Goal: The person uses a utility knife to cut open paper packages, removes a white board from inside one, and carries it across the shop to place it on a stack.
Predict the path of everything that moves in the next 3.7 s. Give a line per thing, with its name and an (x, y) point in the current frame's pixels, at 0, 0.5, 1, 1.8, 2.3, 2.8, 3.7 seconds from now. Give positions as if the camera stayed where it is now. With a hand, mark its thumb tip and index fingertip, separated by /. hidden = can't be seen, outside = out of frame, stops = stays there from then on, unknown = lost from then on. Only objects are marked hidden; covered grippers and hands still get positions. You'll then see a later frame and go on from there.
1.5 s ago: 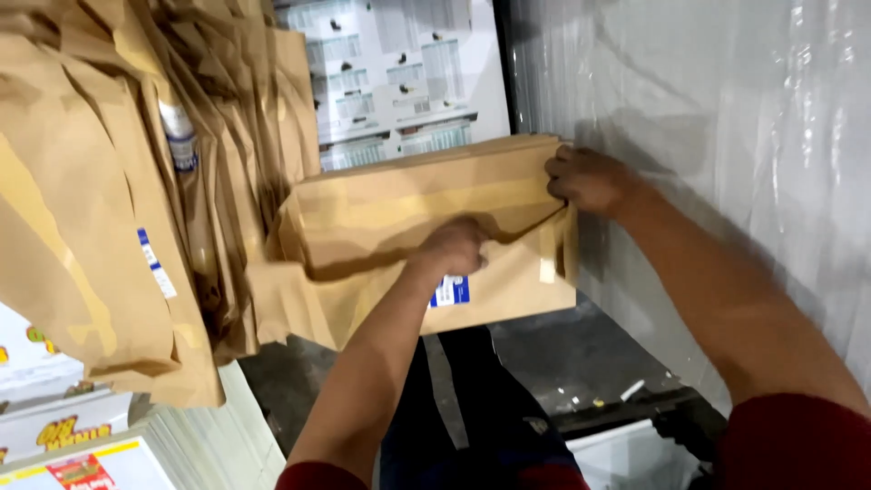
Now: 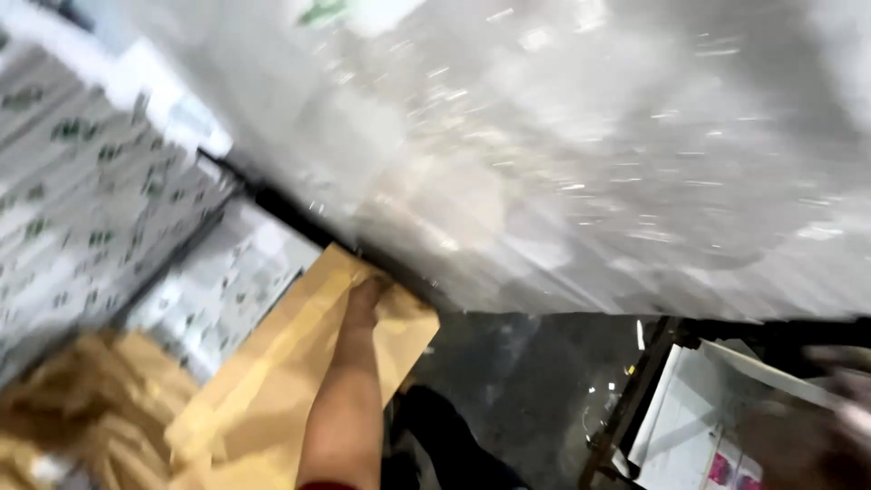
brown paper package wrapper: (299, 381) (299, 366) (309, 366) (301, 345) (264, 325) (273, 279) (273, 279)
glossy white board sheets: hidden hidden (354, 338) (354, 338) (354, 338) (338, 294) (353, 304)
left hand: (378, 278)/(383, 278) (391, 294)/(395, 291) (447, 360)/(430, 338) (365, 483)/(331, 473) (311, 458)/(312, 466) (241, 399)/(241, 409) (219, 415)/(249, 415)

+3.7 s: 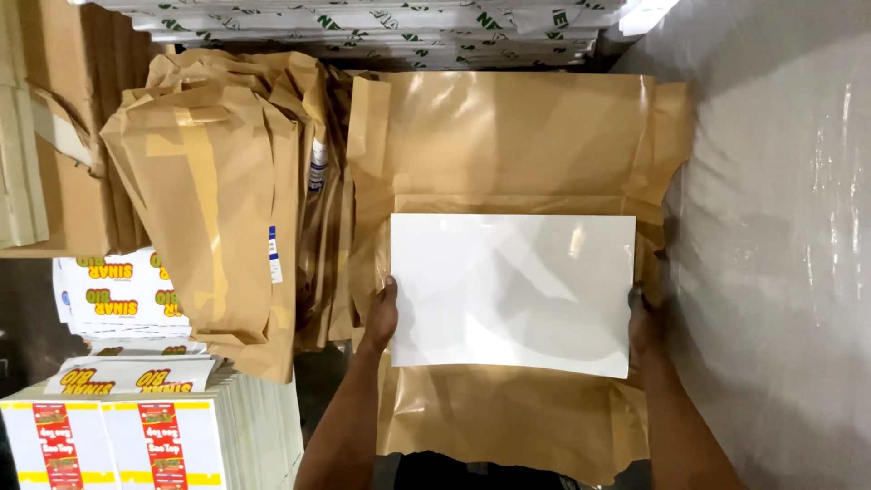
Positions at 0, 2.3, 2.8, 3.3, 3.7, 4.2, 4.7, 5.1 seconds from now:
glossy white board sheets: (512, 293) outside outside outside outside outside outside outside
left hand: (388, 276)/(391, 286) outside outside outside outside outside outside outside

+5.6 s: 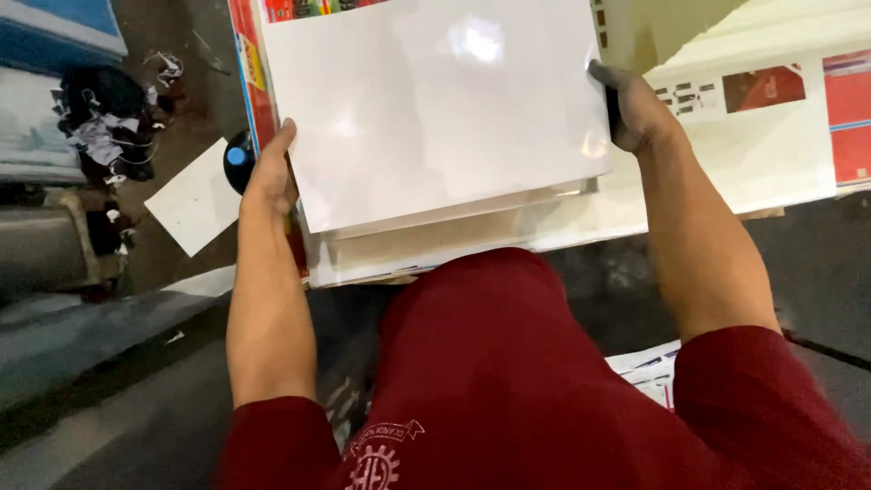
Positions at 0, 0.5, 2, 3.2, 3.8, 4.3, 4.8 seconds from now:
glossy white board sheets: (442, 102) (426, 96) (536, 82) (480, 83) (533, 140) (540, 126) (587, 79)
left hand: (291, 121)/(309, 124) (273, 118)/(293, 120) (379, 66)/(397, 78) outside (582, 12)/(539, 19) outside/(553, 19) outside
right hand: (595, 61)/(574, 65) (577, 62)/(552, 69) (683, 78)/(664, 76) (598, 176)/(574, 159) (574, 205)/(564, 178) (571, 199)/(561, 175) (501, 180)/(496, 160)

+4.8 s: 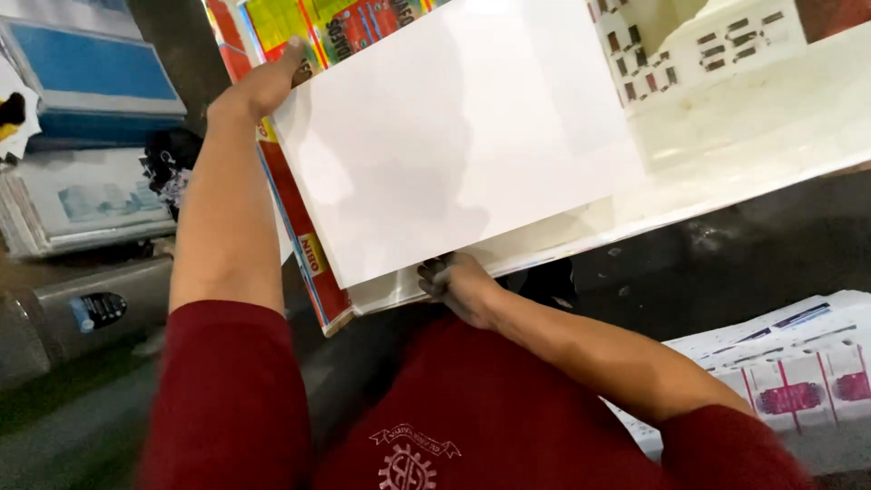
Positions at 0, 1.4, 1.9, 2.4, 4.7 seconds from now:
glossy white board sheets: (456, 136) (426, 241) (435, 214) hidden hidden
left hand: (300, 42)/(300, 73) (301, 323)/(328, 305) unknown
right hand: (440, 285)/(430, 260) (566, 152)/(567, 177) (728, 194)/(685, 192) outside outside

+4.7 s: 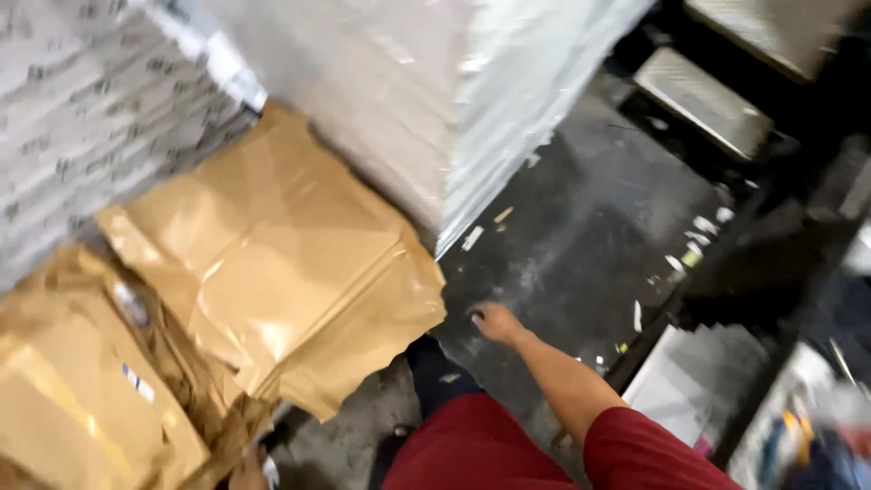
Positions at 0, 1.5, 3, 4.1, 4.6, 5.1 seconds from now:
brown paper package wrapper: (279, 259) (222, 154) (17, 228) outside stops
left hand: (251, 435)/(264, 425) (141, 280)/(143, 288) (48, 347)/(20, 363) (210, 249)/(178, 236) (235, 243)/(209, 218) (271, 259)/(219, 272)
right hand: (473, 318)/(469, 313) (373, 203)/(395, 190) (182, 243)/(187, 232) (375, 77)/(373, 73) unknown

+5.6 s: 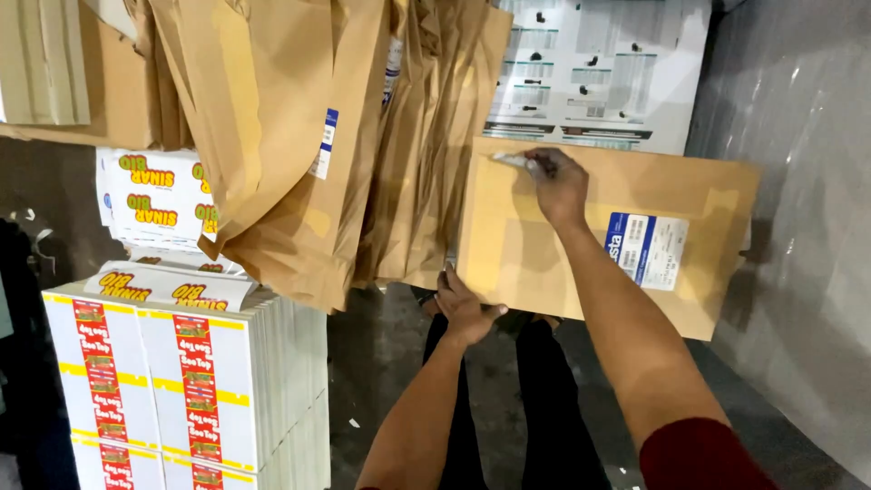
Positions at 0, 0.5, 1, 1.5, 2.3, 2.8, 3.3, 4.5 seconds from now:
utility knife blade: (517, 161) (493, 149) (490, 147) (490, 149) (497, 194) (496, 201) (494, 216) (497, 282)
brown paper package with blue label: (606, 237) (606, 237) (606, 237) (606, 237) (606, 237) (594, 201) stops
left hand: (508, 306)/(446, 266) (502, 295)/(477, 258) (505, 292)/(454, 254) (508, 295)/(454, 258) (456, 211)/(473, 175) (479, 186)/(481, 187) (469, 179)/(469, 182) (448, 187)/(447, 174)
right hand: (530, 163)/(531, 156) (505, 145)/(502, 137) (501, 145)/(497, 137) (501, 145)/(492, 141) (493, 198)/(489, 189) (502, 202)/(491, 191) (505, 222)/(496, 207) (504, 290)/(505, 280)

